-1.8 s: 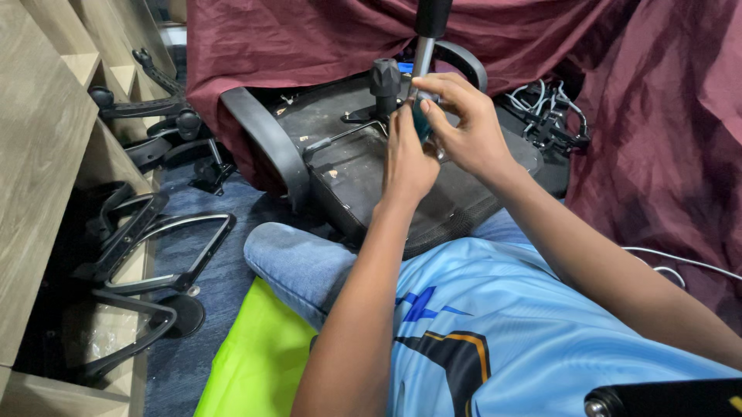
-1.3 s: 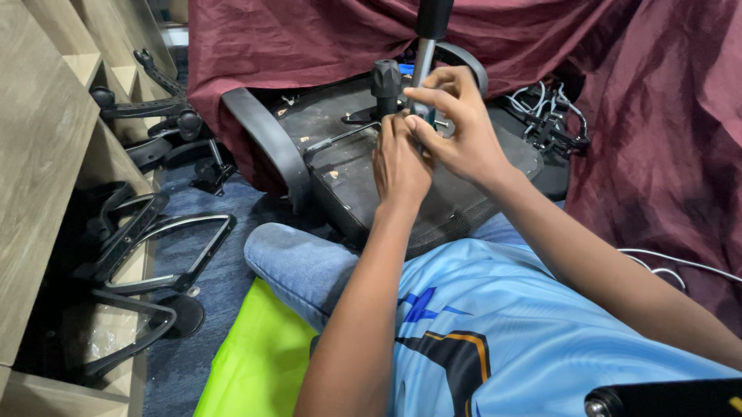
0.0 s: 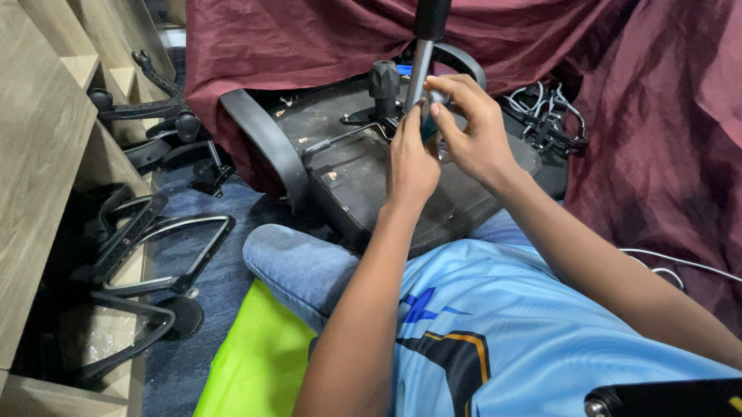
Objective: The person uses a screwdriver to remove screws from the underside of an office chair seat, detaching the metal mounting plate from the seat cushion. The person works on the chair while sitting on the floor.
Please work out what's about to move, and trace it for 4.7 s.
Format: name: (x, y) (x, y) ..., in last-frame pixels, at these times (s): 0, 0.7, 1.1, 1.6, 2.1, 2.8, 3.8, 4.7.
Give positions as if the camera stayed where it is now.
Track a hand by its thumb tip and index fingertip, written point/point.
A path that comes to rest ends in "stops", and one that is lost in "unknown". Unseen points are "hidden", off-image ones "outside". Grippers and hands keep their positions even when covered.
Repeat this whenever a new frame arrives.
right hand: (431, 108)/(426, 81) (432, 112)/(434, 91) (422, 118)/(424, 91) (422, 121)/(422, 97) (421, 120)/(422, 96) (424, 123)/(424, 94) (425, 125)/(424, 99) (437, 109)/(433, 85)

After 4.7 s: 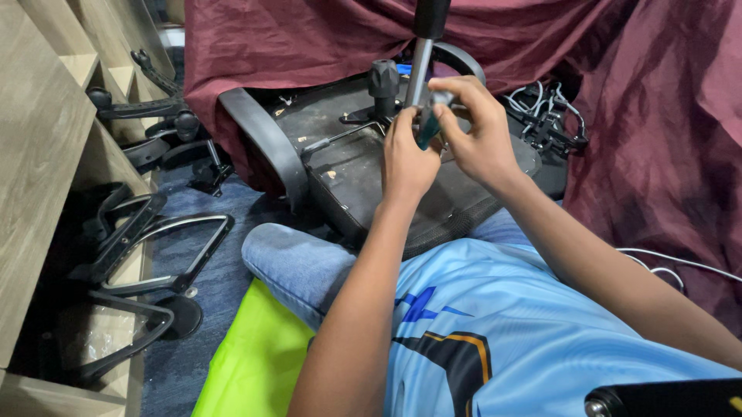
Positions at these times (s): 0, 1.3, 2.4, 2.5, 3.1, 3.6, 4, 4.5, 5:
teal-handled screwdriver: (428, 132) (428, 133) (430, 129) (430, 129) (431, 128) (431, 128) (431, 128) (428, 131) (494, 142)
left hand: (439, 132)/(419, 108) (433, 142)/(421, 114) (433, 137)/(424, 111) (432, 140)/(423, 117) (435, 139)/(423, 108) (434, 136)/(426, 106) (435, 137)/(426, 105) (435, 142)/(424, 112) (369, 181)/(329, 173)
right hand: (436, 108)/(432, 84) (435, 116)/(439, 87) (440, 112)/(440, 86) (438, 113)/(442, 91) (442, 103)/(440, 82) (440, 113)/(438, 88) (442, 113)/(438, 89) (432, 123)/(438, 98) (537, 103)/(547, 85)

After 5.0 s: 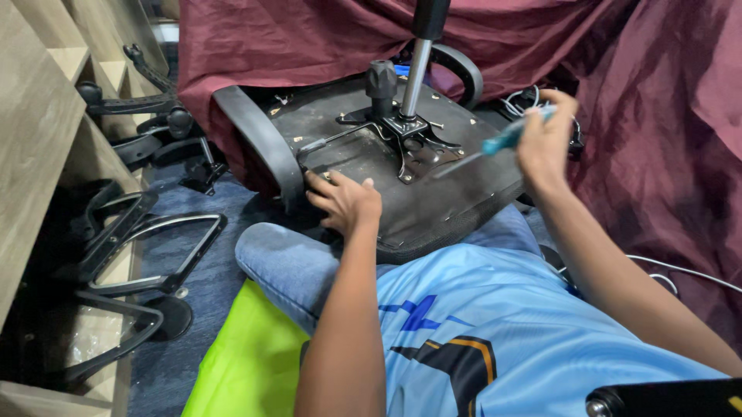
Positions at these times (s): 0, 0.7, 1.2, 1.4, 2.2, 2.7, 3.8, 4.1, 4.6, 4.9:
teal-handled screwdriver: (493, 145) (513, 190) (519, 149) (540, 174) (528, 185) (531, 137) (501, 134) (480, 131) stops
left hand: (367, 182)/(327, 173) (385, 181)/(340, 211) (415, 183)/(409, 168) (394, 162)/(389, 152) (328, 157)/(308, 170) (358, 139)/(312, 121) (437, 182)/(431, 163) (436, 180)/(429, 172) stops
right hand: (536, 107)/(546, 88) (530, 135)/(529, 142) (554, 93)/(564, 92) (540, 102)/(552, 101) (519, 120)/(524, 119) (573, 88)/(608, 76) (524, 103)/(552, 81) (499, 105)/(529, 82) (492, 103)/(520, 81) (488, 99)/(518, 77)

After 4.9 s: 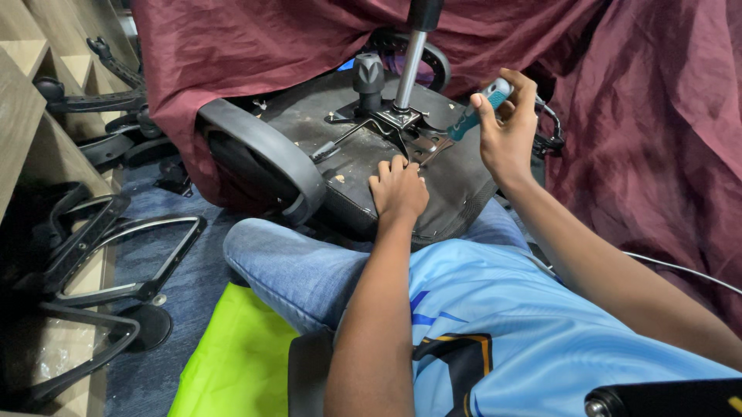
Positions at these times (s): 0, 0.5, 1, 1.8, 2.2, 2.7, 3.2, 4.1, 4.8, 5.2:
teal-handled screwdriver: (463, 126) (447, 117) (449, 115) (450, 117) (446, 117) (439, 116) (431, 117) (433, 118) stops
right hand: (473, 96)/(502, 74) (450, 83)/(475, 54) (455, 72)/(483, 49) (457, 76)/(486, 51) (451, 77)/(478, 54) (443, 74)/(463, 51) (421, 80)/(445, 58) (429, 92)/(439, 66) (432, 83)/(444, 69) (432, 86)/(449, 70)

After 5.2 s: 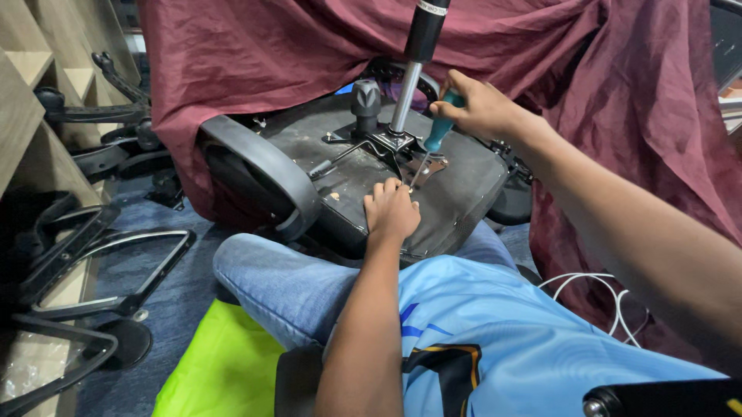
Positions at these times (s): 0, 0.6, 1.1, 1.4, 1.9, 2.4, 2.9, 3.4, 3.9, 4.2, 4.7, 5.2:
left hand: (416, 205)/(406, 193) (417, 206)/(408, 191) (417, 207)/(407, 193) (417, 206)/(406, 195) (416, 206)/(406, 193) (418, 205)/(409, 193) (437, 127)/(429, 101) (443, 141)/(435, 111) (424, 200)/(414, 177) (427, 202)/(412, 175) stops
right hand: (431, 110)/(447, 96) (437, 121)/(446, 112) (431, 111)/(437, 99) (421, 106)/(448, 90) (428, 125)/(434, 114) (437, 111)/(447, 90) (434, 120)/(434, 93) (441, 115)/(447, 91) (425, 108)/(440, 100) (431, 100)/(461, 93) (429, 117)/(433, 107) (429, 134)/(420, 127)

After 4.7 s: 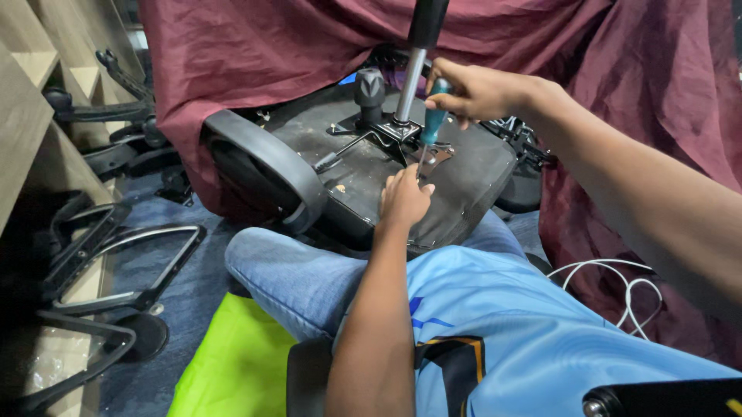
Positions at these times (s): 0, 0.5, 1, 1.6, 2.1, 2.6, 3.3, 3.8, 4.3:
left hand: (432, 186)/(417, 164) (434, 187)/(413, 162) (433, 189)/(417, 165) (433, 186)/(418, 165) (427, 183)/(411, 150) (425, 182)/(413, 161) (423, 195)/(414, 183) stops
right hand: (431, 106)/(436, 95) (432, 123)/(422, 116) (417, 99)/(426, 80) (426, 100)/(431, 70) (452, 87)/(455, 66) (455, 89)/(443, 68) (439, 96)/(448, 82) (425, 110)/(431, 86) (440, 92)/(448, 62)

